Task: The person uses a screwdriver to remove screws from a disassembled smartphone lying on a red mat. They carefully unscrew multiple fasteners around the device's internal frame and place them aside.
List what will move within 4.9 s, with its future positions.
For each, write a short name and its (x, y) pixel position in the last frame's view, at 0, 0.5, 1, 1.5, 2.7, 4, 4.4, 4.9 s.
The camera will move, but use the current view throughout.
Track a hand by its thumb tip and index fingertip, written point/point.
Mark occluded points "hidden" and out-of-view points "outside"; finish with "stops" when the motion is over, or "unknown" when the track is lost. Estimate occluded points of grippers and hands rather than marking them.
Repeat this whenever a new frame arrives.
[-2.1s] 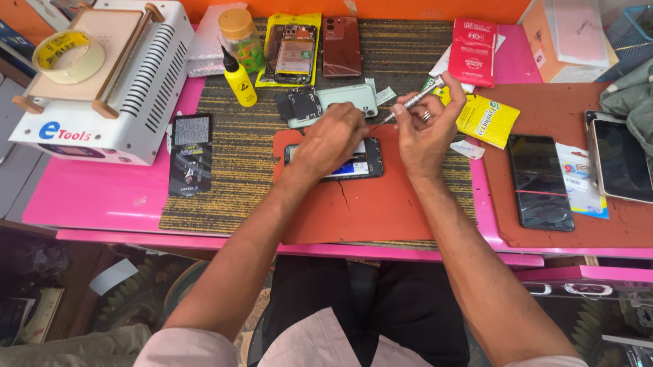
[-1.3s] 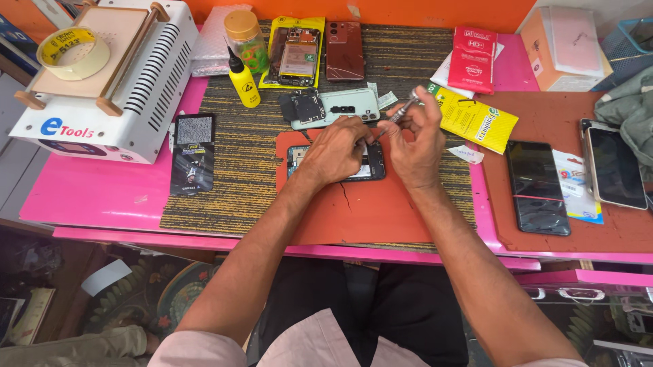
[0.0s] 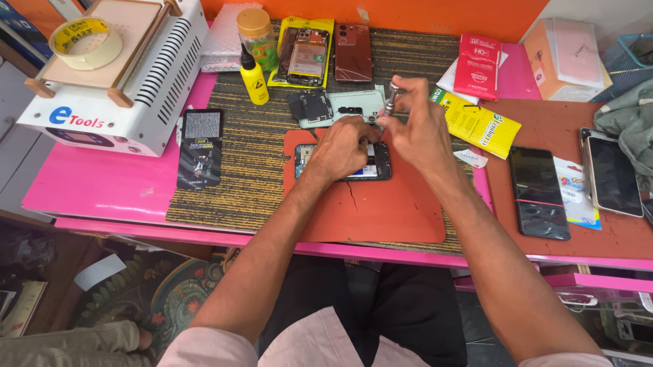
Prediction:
silver precision screwdriver: (390, 105) (386, 102) (396, 104) (419, 113) (425, 115) (390, 123) (394, 120) (396, 120)
left hand: (359, 142)/(373, 140) (358, 142)/(371, 139) (355, 143)/(372, 139) (318, 108)/(323, 108) (382, 149)/(378, 142) (358, 148)/(368, 144) stops
right hand: (380, 116)/(400, 81) (374, 120)/(394, 82) (381, 113)/(410, 73) (418, 106)/(450, 88) (417, 111)/(454, 89) (382, 137)/(401, 100) (375, 138)/(405, 97) (381, 136)/(405, 99)

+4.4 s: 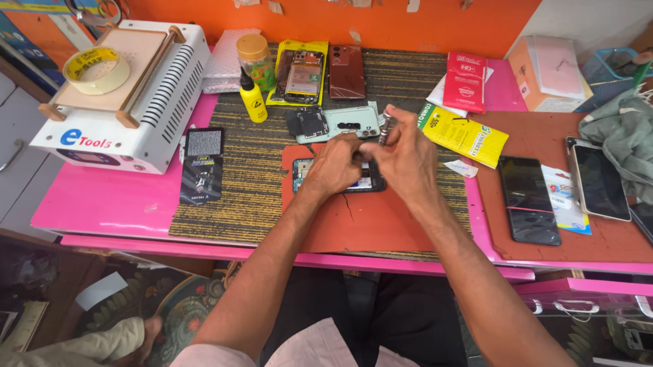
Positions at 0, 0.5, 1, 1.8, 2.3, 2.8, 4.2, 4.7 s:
silver precision screwdriver: (385, 131) (386, 131) (382, 133) (419, 137) (418, 136) (422, 131) (418, 134) (416, 137)
left hand: (355, 156)/(365, 153) (353, 156)/(365, 156) (353, 154)/(363, 155) (329, 120)/(331, 119) (338, 126)/(334, 121) (359, 133)/(350, 134) (386, 164)/(377, 162) (375, 171)/(379, 168)
right hand: (368, 148)/(394, 110) (373, 147)/(394, 111) (376, 146)/(391, 111) (417, 135)/(445, 117) (409, 137)/(440, 113) (414, 133)/(453, 109) (411, 140)/(448, 107) (396, 143)/(438, 117)

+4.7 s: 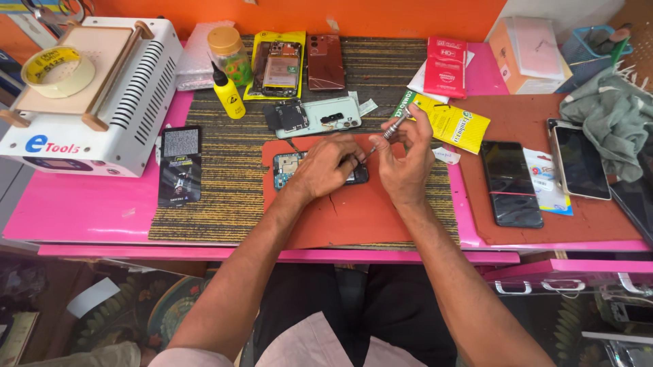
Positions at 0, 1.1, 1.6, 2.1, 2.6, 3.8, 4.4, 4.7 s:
silver precision screwdriver: (391, 129) (377, 136) (372, 138) (367, 138) (355, 134) (359, 128) (398, 127) (408, 126)
left hand: (353, 165)/(357, 163) (349, 167)/(358, 168) (342, 164)/(351, 168) (347, 163)/(350, 166) (339, 153)/(348, 148) (297, 107)/(299, 105) (337, 118)/(329, 120) (362, 156)/(359, 152)
right hand: (372, 136)/(411, 107) (362, 145)/(387, 115) (359, 145)/(384, 114) (353, 147)/(374, 114) (347, 146)/(357, 108) (344, 150)/(362, 110) (384, 129)/(420, 100) (396, 129)/(439, 106)

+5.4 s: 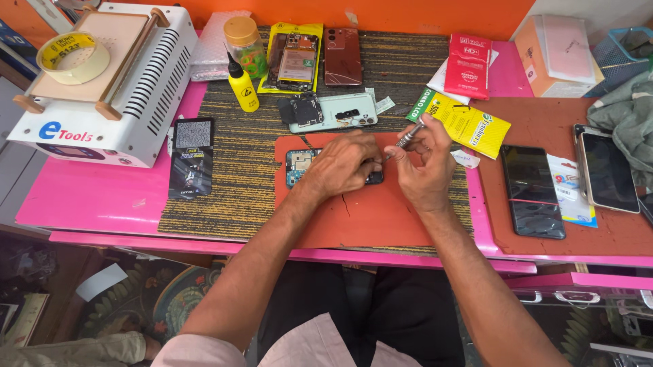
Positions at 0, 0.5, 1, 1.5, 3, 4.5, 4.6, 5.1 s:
silver precision screwdriver: (405, 139) (401, 144) (389, 129) (389, 124) (420, 132) (423, 135) stops
left hand: (375, 168)/(375, 162) (369, 165)/(371, 161) (360, 150)/(371, 148) (357, 149)/(368, 146) (342, 123)/(350, 118) (342, 113)/(349, 107) (340, 117)/(342, 118) (342, 115)/(347, 121)
right hand: (387, 148)/(425, 117) (378, 152)/(416, 122) (375, 140)/(398, 100) (380, 139)/(400, 99) (410, 127)/(450, 105) (418, 129)/(447, 110) stops

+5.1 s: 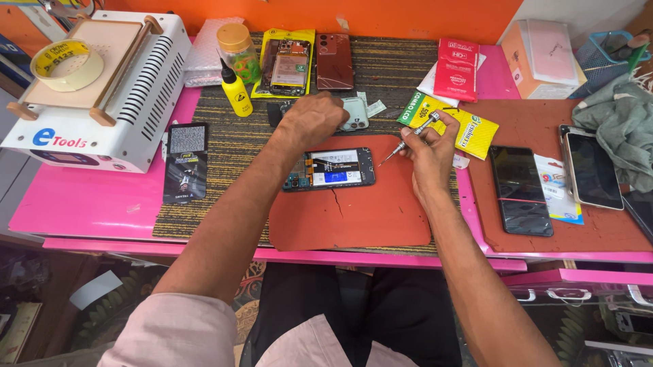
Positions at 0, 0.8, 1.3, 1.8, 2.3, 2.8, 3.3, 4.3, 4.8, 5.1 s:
silver precision screwdriver: (412, 137) (411, 137) (412, 137) (412, 136) (417, 131) (415, 135) (409, 137) (404, 141) (399, 139) (396, 141)
left hand: (332, 118)/(337, 123) (331, 120)/(334, 125) (329, 118)/(335, 118) (330, 122)/(337, 120) (354, 126)/(348, 125) (370, 167)/(367, 164) (371, 167)/(365, 164) stops
right hand: (407, 130)/(435, 112) (406, 131)/(435, 113) (406, 131)/(435, 111) (406, 131)/(435, 112) (413, 127)/(443, 109) (412, 131)/(449, 110) (404, 133)/(441, 111) (396, 138)/(433, 115) (393, 143)/(426, 116) (389, 151)/(423, 114)

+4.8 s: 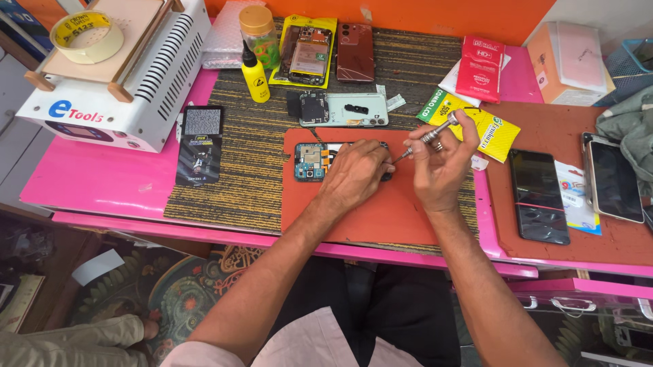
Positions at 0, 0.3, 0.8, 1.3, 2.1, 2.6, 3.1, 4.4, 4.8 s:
silver precision screwdriver: (426, 139) (423, 141) (425, 143) (411, 145) (396, 141) (398, 132) (400, 133) (432, 134) (431, 134)
black phone motherboard cover: (308, 106) (308, 106) (308, 106) (308, 106) (308, 106) (308, 106) (308, 106) (298, 91) (263, 140)
left hand: (392, 168)/(385, 165) (393, 170)/(385, 166) (390, 179)/(386, 174) (373, 184)/(383, 175) (367, 188)/(366, 145) (368, 179)/(362, 145) (370, 178)/(362, 146) (284, 76)/(277, 78) (256, 121)/(247, 117)
right hand: (419, 142)/(457, 117) (413, 150)/(454, 115) (403, 149)/(453, 119) (392, 152)/(431, 120) (389, 155)/(402, 115) (385, 141)/(404, 105) (391, 142)/(409, 109) (431, 131)/(461, 113) (429, 131)/(458, 113)

